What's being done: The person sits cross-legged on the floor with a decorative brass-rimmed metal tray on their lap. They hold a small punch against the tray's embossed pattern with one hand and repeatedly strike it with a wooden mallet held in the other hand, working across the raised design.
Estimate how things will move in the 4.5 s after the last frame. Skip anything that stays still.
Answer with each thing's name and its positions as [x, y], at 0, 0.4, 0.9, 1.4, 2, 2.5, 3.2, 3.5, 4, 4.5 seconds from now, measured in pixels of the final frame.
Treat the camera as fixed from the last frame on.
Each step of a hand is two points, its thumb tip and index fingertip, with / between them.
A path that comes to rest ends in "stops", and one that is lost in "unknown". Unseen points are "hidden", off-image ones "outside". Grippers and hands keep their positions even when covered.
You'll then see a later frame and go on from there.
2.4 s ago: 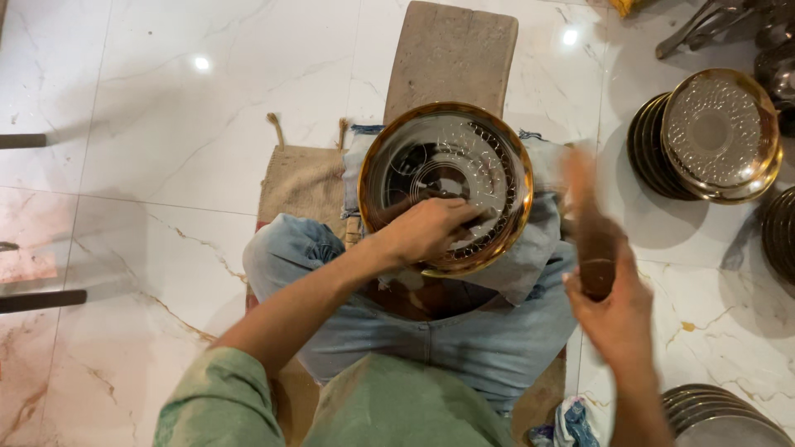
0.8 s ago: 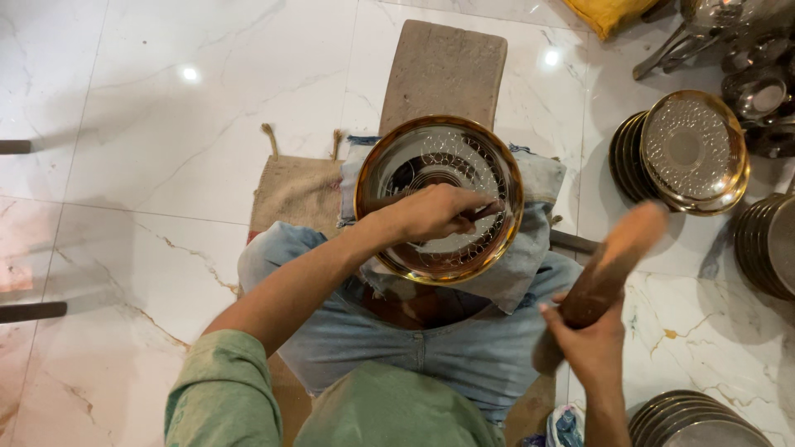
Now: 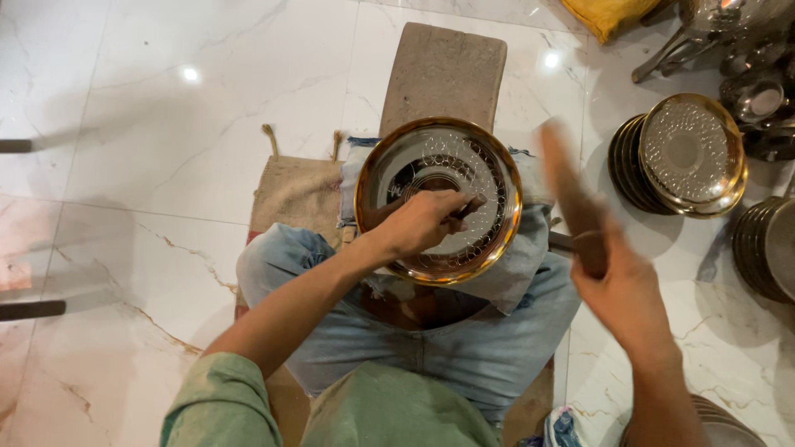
wooden mallet: [581, 217] [573, 297] [624, 297] [569, 231] [520, 220] [611, 304] [618, 340] [576, 296] [548, 221] [562, 262]
small metal punch: [468, 207] [478, 237] [484, 230] [449, 205] [337, 215] [319, 245] [378, 218] [432, 200] [445, 206] [473, 230]
left hand: [463, 228]/[480, 202] [464, 251]/[495, 239] [464, 240]/[497, 223] [446, 219]/[456, 191] [360, 205]/[344, 195] [349, 241]/[334, 234] [405, 229]/[385, 205] [446, 219]/[440, 186] [449, 222]/[454, 194] [451, 243]/[485, 227]
right hand: [573, 257]/[605, 195] [537, 313]/[575, 298] [562, 300]/[635, 283] [579, 254]/[545, 195] [530, 261]/[548, 198] [562, 316]/[636, 303] [563, 328]/[620, 327] [535, 313]/[595, 285] [542, 240]/[568, 177] [538, 292]/[585, 254]

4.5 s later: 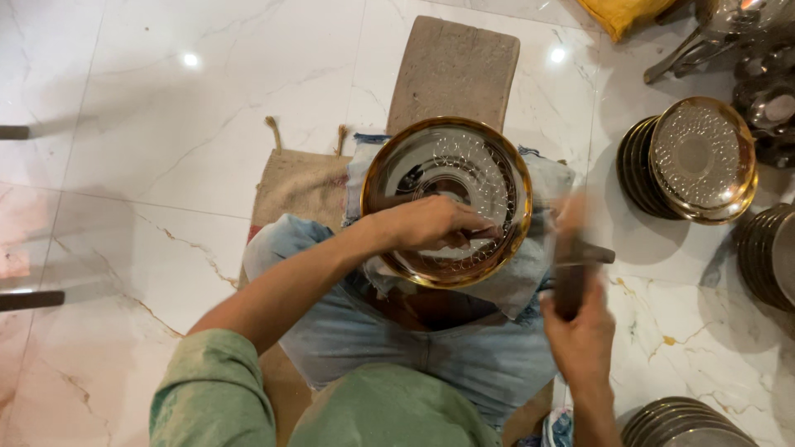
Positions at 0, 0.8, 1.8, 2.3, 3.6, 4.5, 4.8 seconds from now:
wooden mallet: [570, 267] [548, 277] [517, 209] [586, 233] [525, 197] [550, 222] [550, 224]
small metal punch: [481, 232] [483, 230] [410, 214] [461, 218] [431, 207] [425, 215] [450, 220]
left hand: [458, 245]/[493, 230] [465, 245]/[498, 227] [428, 222]/[413, 211] [458, 237]/[470, 214] [436, 224]/[438, 196] [432, 226]/[424, 212] [443, 257]/[455, 219]
right hand: [544, 296]/[594, 260] [536, 301]/[575, 264] [517, 224]/[467, 152] [551, 273]/[574, 216] [543, 236]/[523, 172] [541, 221]/[496, 171] [547, 267]/[571, 204]

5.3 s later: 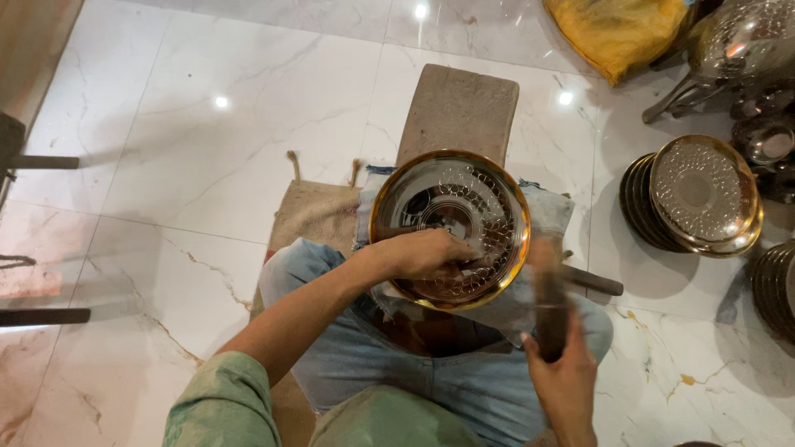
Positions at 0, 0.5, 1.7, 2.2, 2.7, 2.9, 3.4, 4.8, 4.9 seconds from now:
wooden mallet: [549, 310] [539, 266] [526, 230] [498, 229] [518, 246] [521, 245] [571, 255] [569, 232] [538, 227]
small metal punch: [467, 262] [419, 231] [437, 235] [399, 246] [393, 274] [397, 272] [426, 253] [431, 241] [431, 240]
left hand: [457, 280]/[483, 260] [431, 241]/[423, 220] [437, 254]/[442, 229] [415, 254]/[401, 238] [412, 268]/[396, 259] [417, 266]/[404, 258] [437, 261]/[430, 253] [437, 258]/[437, 230] [435, 257]/[437, 231]
right hand: [524, 334]/[568, 293] [499, 288]/[553, 254] [532, 275]/[536, 208] [504, 240]/[439, 189] [473, 249]/[407, 225] [480, 249]/[414, 220] [544, 259]/[490, 196] [529, 261]/[577, 222] [528, 265]/[553, 210]

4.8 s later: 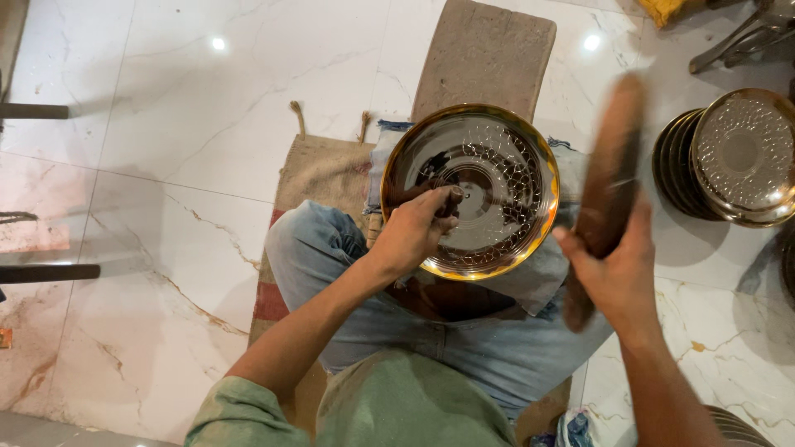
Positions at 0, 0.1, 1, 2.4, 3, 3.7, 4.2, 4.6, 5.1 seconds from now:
wooden mallet: [606, 199] [568, 192] [548, 236] [574, 289] [534, 214] [537, 194] [583, 305] [545, 342] [568, 312]
small metal punch: [448, 204] [449, 202] [383, 219] [471, 207] [420, 226] [449, 215] [486, 247] [496, 239] [498, 252]
left hand: [454, 222]/[455, 192] [452, 221]/[455, 193] [409, 212]/[393, 205] [477, 222]/[484, 194] [442, 233]/[421, 213] [453, 232]/[455, 211] [474, 264]/[496, 246] [482, 264]/[508, 246] [475, 263]/[506, 249]
right hand: [557, 229]/[615, 188] [553, 232]/[588, 172] [562, 248]/[515, 188] [557, 326]/[587, 281] [524, 252]/[566, 188] [577, 234]/[524, 167] [539, 326]/[583, 290] [512, 354]/[568, 329] [544, 329]/[591, 302]

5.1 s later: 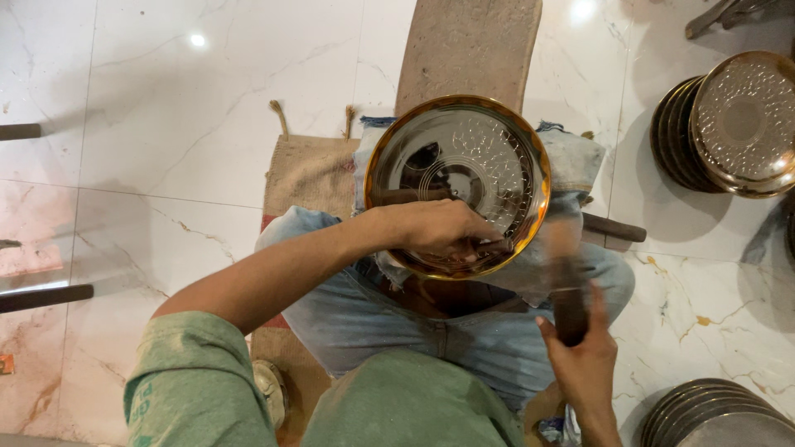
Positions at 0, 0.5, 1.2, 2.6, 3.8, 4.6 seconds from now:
wooden mallet: [568, 298] [565, 210] [573, 198] [568, 283] [595, 183] [606, 245]
small metal punch: [493, 245] [414, 211] [430, 213] [493, 240] [414, 231] [489, 226]
left hand: [470, 258]/[501, 241] [439, 225]/[422, 201] [442, 227]/[438, 206] [478, 255]/[507, 233] [433, 223]/[417, 211] [475, 247]/[497, 221]
right hand: [544, 317]/[591, 287] [555, 253]/[579, 184] [559, 211]/[511, 150] [551, 305]/[610, 273] [526, 202]/[460, 143] [567, 282]/[606, 238]

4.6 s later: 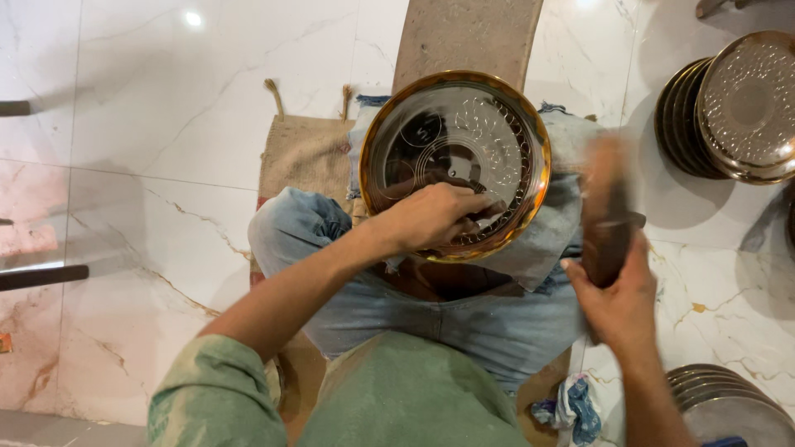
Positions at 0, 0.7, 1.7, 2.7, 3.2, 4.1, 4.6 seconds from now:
wooden mallet: [605, 230] [651, 284] [567, 190] [572, 174] [597, 256] [616, 261] [520, 154]
small metal punch: [487, 210] [499, 210] [409, 201] [446, 185] [475, 179] [500, 203] [434, 180]
left hand: [472, 231]/[496, 205] [479, 228]/[511, 205] [431, 203]/[417, 193] [456, 198]/[451, 175] [462, 193]/[471, 177] [480, 221]/[514, 197] [448, 192]/[437, 174]
right hand: [564, 267]/[606, 223] [581, 288]/[658, 272] [565, 200]/[501, 137] [583, 210]/[551, 133] [590, 280]/[593, 212] [558, 279]/[619, 243] [572, 206]/[518, 123]

